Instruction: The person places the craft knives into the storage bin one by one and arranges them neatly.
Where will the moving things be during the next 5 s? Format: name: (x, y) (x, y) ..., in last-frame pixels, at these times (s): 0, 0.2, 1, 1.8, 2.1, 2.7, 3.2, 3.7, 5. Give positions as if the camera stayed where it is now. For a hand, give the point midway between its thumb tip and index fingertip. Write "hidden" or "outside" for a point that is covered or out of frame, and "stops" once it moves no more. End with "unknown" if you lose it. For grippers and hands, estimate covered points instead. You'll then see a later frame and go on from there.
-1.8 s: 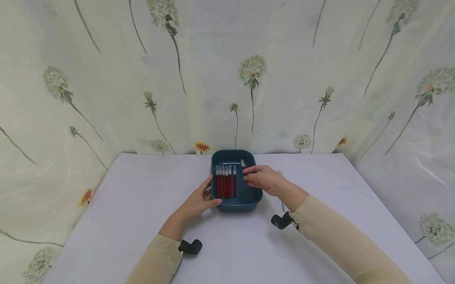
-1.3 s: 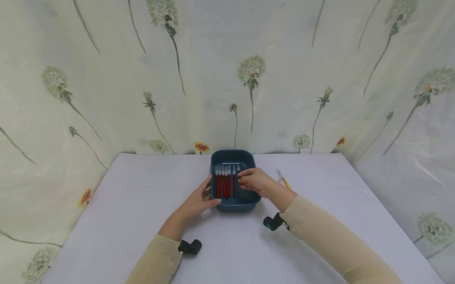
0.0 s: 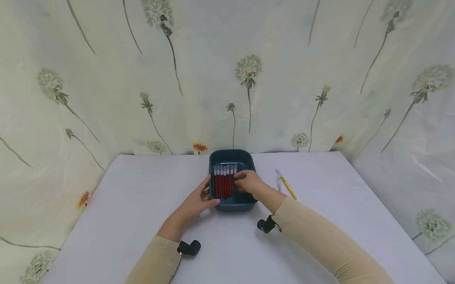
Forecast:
red craft knife with clear cap: (235, 180) (237, 180) (247, 182) stops
right hand: (243, 178) (244, 178) (252, 175) (277, 178) (287, 180) (297, 185) stops

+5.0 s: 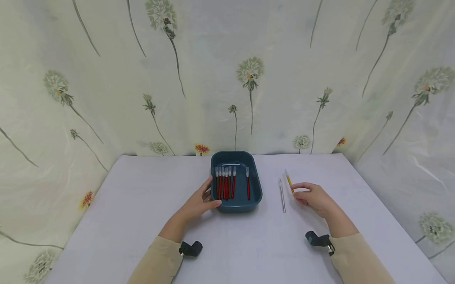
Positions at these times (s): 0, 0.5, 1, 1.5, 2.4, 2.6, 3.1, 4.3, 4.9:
yellow craft knife with clear cap: (290, 183) (286, 179) (279, 178) (267, 177) (246, 175) (243, 176) (236, 180) stops
right hand: (298, 189) (294, 184) (287, 181) (275, 179) (254, 175) (250, 175) (244, 179) (243, 182) (248, 179)

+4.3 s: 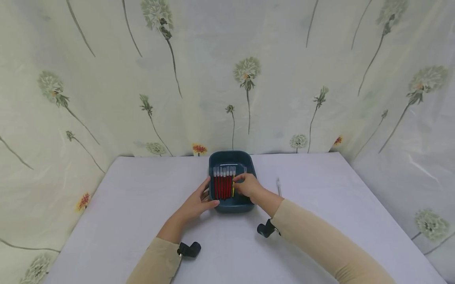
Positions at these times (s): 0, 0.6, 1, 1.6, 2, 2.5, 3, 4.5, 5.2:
silver craft knife with clear cap: (279, 193) (279, 193) (279, 193) (279, 193) (279, 193) (279, 193) (280, 195) (284, 195) (272, 178)
right hand: (242, 182) (246, 178) (254, 178) (271, 181) (280, 189) (285, 195) (285, 198) (289, 197) (277, 181)

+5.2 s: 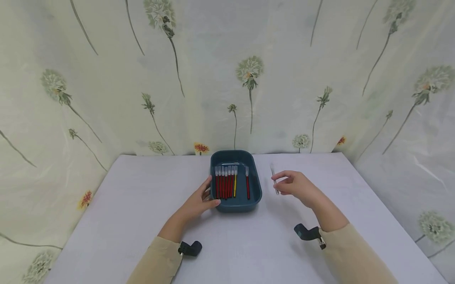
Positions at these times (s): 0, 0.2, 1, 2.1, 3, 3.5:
silver craft knife with clear cap: (274, 178) (269, 174) (250, 174) (240, 180) stops
right hand: (279, 181) (274, 177) (257, 174) (247, 178) stops

